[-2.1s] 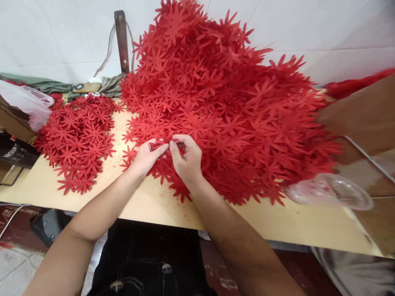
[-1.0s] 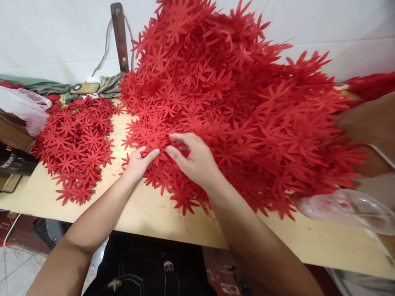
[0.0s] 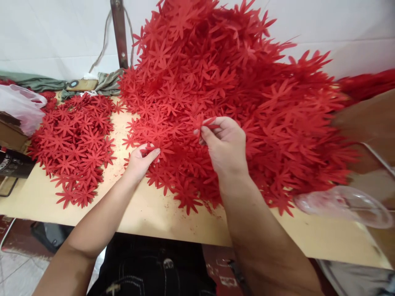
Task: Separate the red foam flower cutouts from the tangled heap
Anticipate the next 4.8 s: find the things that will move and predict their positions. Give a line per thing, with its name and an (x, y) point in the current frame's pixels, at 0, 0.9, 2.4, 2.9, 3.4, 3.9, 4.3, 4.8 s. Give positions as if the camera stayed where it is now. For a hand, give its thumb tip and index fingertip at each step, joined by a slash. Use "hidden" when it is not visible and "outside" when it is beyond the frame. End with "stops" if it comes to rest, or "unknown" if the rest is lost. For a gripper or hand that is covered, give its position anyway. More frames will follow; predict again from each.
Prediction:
stack of red foam flower cutouts: (156, 150) (157, 150) (161, 153) stops
left hand: (165, 149)/(157, 153) (162, 146)/(159, 150) (170, 150)/(163, 161) (171, 154)/(169, 149) (171, 152)/(165, 150) (168, 150)/(163, 149) (168, 150)/(165, 148) (173, 154)/(165, 148)
right hand: (198, 126)/(205, 125) (156, 152)/(159, 150) (173, 150)/(175, 137) (192, 140)/(194, 137) (176, 147)/(176, 147) (189, 139)/(195, 124) (164, 150)/(167, 152) (167, 149)/(182, 162)

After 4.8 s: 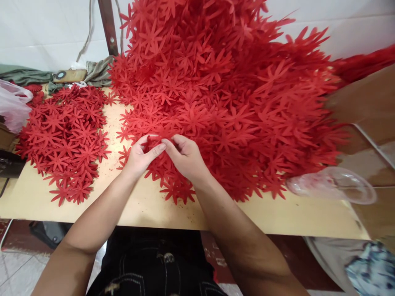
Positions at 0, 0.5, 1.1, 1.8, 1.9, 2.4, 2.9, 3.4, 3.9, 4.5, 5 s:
stack of red foam flower cutouts: (157, 142) (140, 136) (154, 139) (160, 145) (158, 145) (136, 135) (151, 139) (154, 143) (159, 145) (151, 145) (158, 144)
left hand: (167, 145)/(159, 139) (147, 134)/(141, 133) (160, 138)/(150, 142) (168, 148)/(164, 140) (167, 146)/(159, 143) (146, 131)/(139, 135) (158, 136)/(153, 138) (162, 137)/(160, 141) (164, 142)/(163, 144) (159, 134)/(157, 151) (164, 140)/(162, 153)
right hand: (161, 140)/(177, 153) (165, 149)/(167, 147) (175, 136)/(184, 150) (161, 148)/(170, 143) (158, 153)/(166, 143) (187, 129)/(192, 124) (156, 144)/(155, 137) (196, 123)/(189, 112) (163, 141)/(159, 138) (181, 126)/(187, 105) (165, 134)/(161, 138)

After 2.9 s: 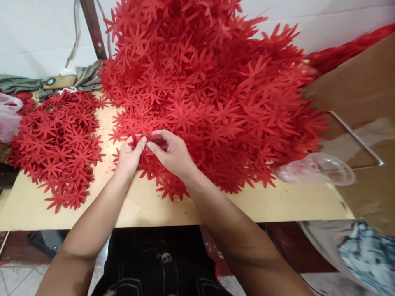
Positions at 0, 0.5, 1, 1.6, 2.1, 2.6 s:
stack of red foam flower cutouts: (143, 140) (146, 144) (151, 145) (143, 145) (150, 144) (145, 142)
left hand: (149, 136)/(145, 138) (153, 137)/(152, 141) (155, 142)/(156, 144) (150, 135)/(150, 151) (155, 140)/(155, 153) (151, 135)/(150, 155)
right hand: (148, 144)/(147, 137) (185, 121)/(177, 111) (155, 141)/(151, 138) (170, 125)/(175, 104) (155, 134)/(152, 138) (182, 117)/(185, 102)

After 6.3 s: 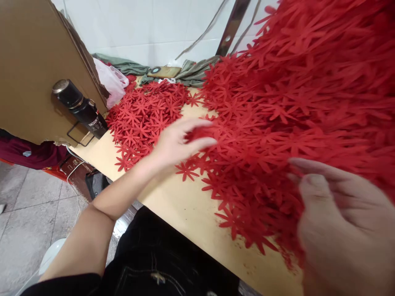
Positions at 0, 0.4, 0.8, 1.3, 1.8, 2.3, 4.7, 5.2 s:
stack of red foam flower cutouts: (202, 134) (317, 194) (329, 191) (333, 188) (306, 176) hidden hidden hidden
left hand: (215, 141)/(212, 126) (317, 204)/(348, 188) (327, 197)/(336, 197) (265, 139)/(270, 125) (294, 151)/(297, 131) (285, 145)/(304, 113) (254, 126)/(313, 110) (224, 119)/(282, 104)
right hand: (302, 172)/(286, 158) (392, 159)/(303, 163) outside/(297, 164) (349, 160)/(317, 162) (308, 165)/(314, 142) (332, 167)/(307, 124) (308, 167)/(300, 108) (256, 171)/(271, 106)

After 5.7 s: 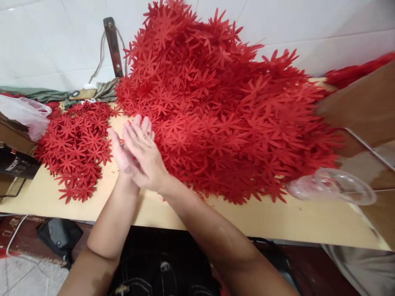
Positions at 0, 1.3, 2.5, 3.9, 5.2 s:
stack of red foam flower cutouts: hidden (121, 170) (150, 142) (152, 137) (139, 134)
right hand: (124, 166)/(121, 125) (122, 171)/(116, 143) (154, 136)/(152, 127) (147, 139)/(154, 138) (157, 137)/(163, 140)

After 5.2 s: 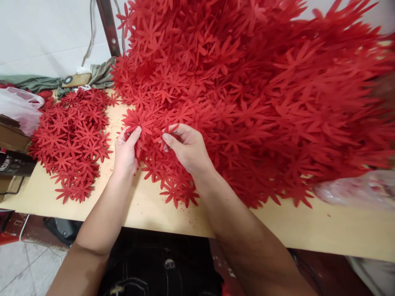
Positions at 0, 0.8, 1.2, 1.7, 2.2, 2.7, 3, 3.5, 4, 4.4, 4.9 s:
stack of red foam flower cutouts: (136, 129) (152, 130) (147, 132) (156, 132) (153, 130) (154, 129) (153, 131) (133, 138) (151, 135) (156, 132) (156, 133)
left hand: (143, 127)/(138, 127) (156, 132)/(151, 142) (156, 130)/(148, 141) (161, 136)/(153, 133) (159, 132)/(148, 141) (157, 132)/(146, 138) (157, 130)/(150, 139) (117, 118)/(137, 125) (140, 122)/(152, 127) (156, 134)/(154, 132) (162, 135)/(155, 140)
right hand: (157, 134)/(165, 136) (153, 130)/(157, 132) (181, 111)/(183, 119) (169, 131)/(167, 128) (164, 133)/(163, 134) (168, 133)/(167, 130) (171, 125)/(170, 125) (176, 125)/(170, 123) (156, 138)/(150, 137) (162, 133)/(158, 132) (180, 119)/(176, 123)

